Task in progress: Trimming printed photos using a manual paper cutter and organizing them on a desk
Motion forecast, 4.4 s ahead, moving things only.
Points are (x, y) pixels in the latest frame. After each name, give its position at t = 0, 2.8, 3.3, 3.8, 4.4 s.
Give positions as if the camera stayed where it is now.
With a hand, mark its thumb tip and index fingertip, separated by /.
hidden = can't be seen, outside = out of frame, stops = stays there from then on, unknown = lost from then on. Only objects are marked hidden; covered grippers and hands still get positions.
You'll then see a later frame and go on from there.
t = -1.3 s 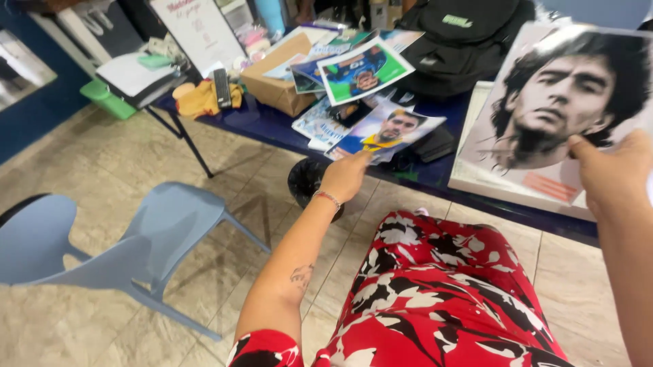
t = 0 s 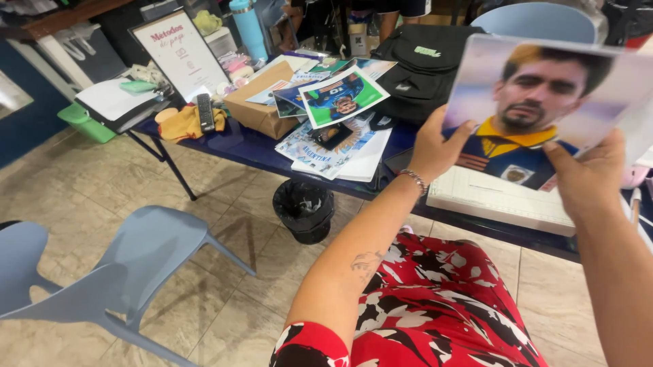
green-background footballer photo with white border: (343, 96) (448, 72) (447, 78) stops
portrait photo of man in yellow-collared jersey: (536, 112) hidden hidden hidden (543, 155)
pale photo of crying footballer: (369, 69) (369, 69) (369, 69) (380, 45) (456, 97)
left hand: (471, 124)/(460, 105) (433, 102)/(437, 108) (395, 112)/(383, 112) (360, 78)/(362, 76) (427, 129)/(457, 78)

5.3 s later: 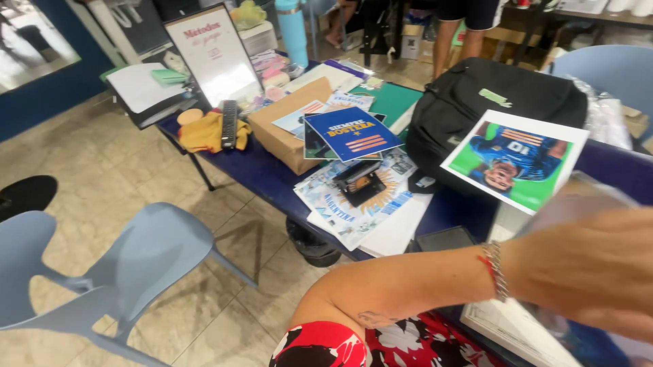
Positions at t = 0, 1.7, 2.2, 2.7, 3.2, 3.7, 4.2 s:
pale photo of crying footballer: (582, 209) hidden hidden (539, 256) (552, 250) (551, 314) (622, 307)
stack of prints with blue Siempre Bostera cover: (352, 134) (338, 133) (344, 124) (338, 128) (346, 64) (501, 197) (537, 345)
left hand: outside/(624, 299) (315, 157)/(319, 146) (315, 124)/(322, 120) (324, 150)/(336, 133) (314, 88)/(314, 85) (404, 214)/(438, 190) (421, 334)/(473, 296)

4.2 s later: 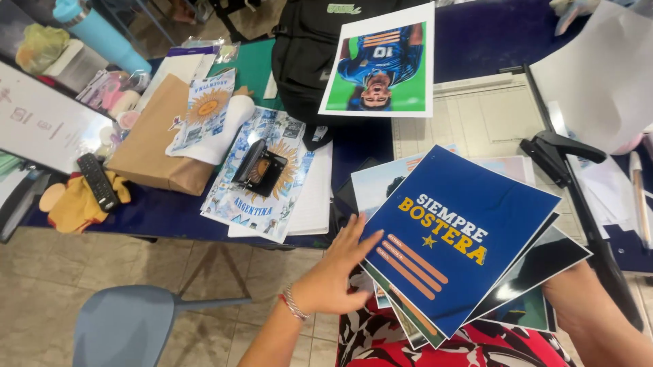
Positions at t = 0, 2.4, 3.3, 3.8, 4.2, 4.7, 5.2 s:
stack of prints with blue Siempre Bostera cover: (456, 236) (460, 185) (495, 159) (484, 178) (488, 183) (498, 184) (498, 185)
left hand: (365, 284)/(385, 230) (397, 194)/(385, 153) (424, 184)/(396, 144) (427, 185)/(395, 146) (435, 187)/(404, 147) (439, 188)/(400, 152) (436, 189)/(389, 151)

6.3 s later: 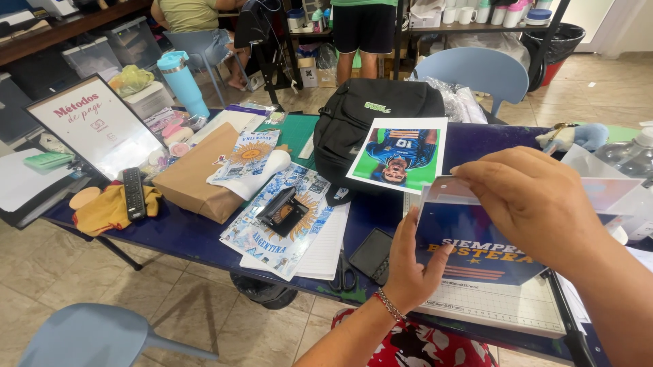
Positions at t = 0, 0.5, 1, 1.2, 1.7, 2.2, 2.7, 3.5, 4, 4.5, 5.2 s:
stack of prints with blue Siempre Bostera cover: (490, 243) (485, 244) (485, 242) (485, 241) (494, 240) (486, 239) (479, 234) (509, 248) (494, 246) (482, 238) (495, 245)
left hand: (446, 247)/(416, 210) (443, 240)/(419, 207) (437, 243)/(426, 222) (439, 247)/(430, 231) (438, 245)/(416, 222) (444, 250)/(431, 234) (431, 241)/(410, 204) (463, 254)/(428, 203) (456, 259)/(443, 245) (454, 258)/(442, 239) (461, 261)/(448, 244)
right hand: (473, 178)/(460, 173) (467, 180)/(453, 177) (471, 179)/(448, 173) (465, 194)/(444, 186) (608, 181)/(650, 133) (516, 239)/(531, 216) (509, 227)/(548, 169) (560, 239)/(632, 174) (532, 238)/(531, 228) (510, 244)/(524, 228) (481, 220)/(493, 199)

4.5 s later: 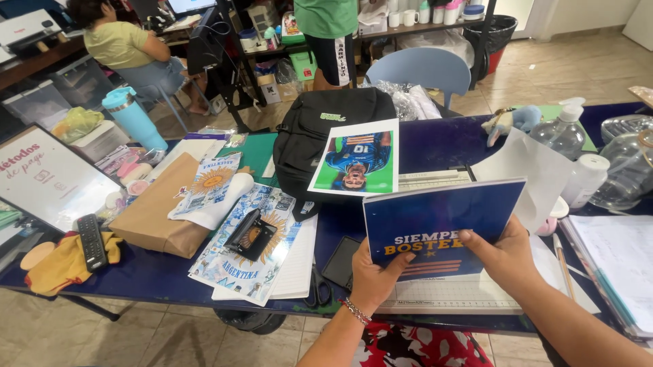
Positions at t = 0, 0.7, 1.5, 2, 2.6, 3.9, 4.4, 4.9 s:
stack of prints with blue Siempre Bostera cover: (437, 230) (447, 236) (442, 230) (463, 237) (449, 238) (460, 232) (429, 244) (393, 261)
left hand: (413, 254)/(400, 238) (419, 257)/(406, 241) (418, 255)/(413, 240) (415, 255)/(416, 257) (411, 249)/(409, 243) (403, 265)/(404, 249) (393, 274)/(401, 255) (338, 312)/(343, 288)
right hand: (462, 232)/(474, 214) (422, 216)/(429, 194) (428, 173)/(432, 179) (464, 150)/(483, 144) (462, 194)/(444, 187) (476, 238)/(487, 222) unknown

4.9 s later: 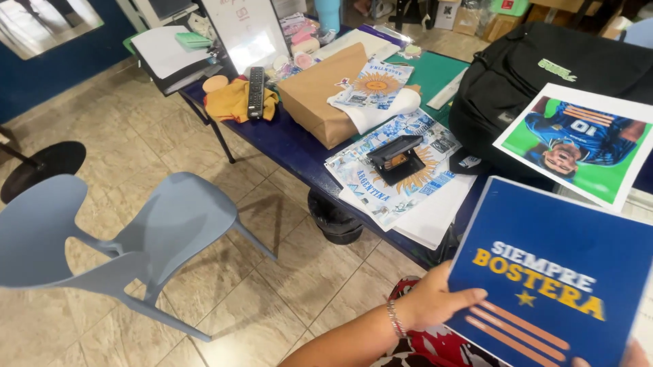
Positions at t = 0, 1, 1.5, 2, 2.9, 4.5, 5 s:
green-background footballer photo with white border: (576, 143) (576, 143) (576, 143) (549, 164) (640, 298) (641, 291) (642, 290)
stack of prints with blue Siempre Bostera cover: (546, 275) (428, 205) (412, 200) (404, 199) stops
black hole punch: (396, 160) (380, 145) (370, 149) stops
left hand: (485, 295)/(491, 272) (367, 143)/(373, 135) (422, 186)/(419, 159) (516, 179)/(513, 172) (585, 298)/(584, 249) outside outside
right hand: (556, 349)/(594, 330) (447, 239)/(463, 219) (517, 249)/(535, 230) (555, 224)/(557, 223) outside unknown

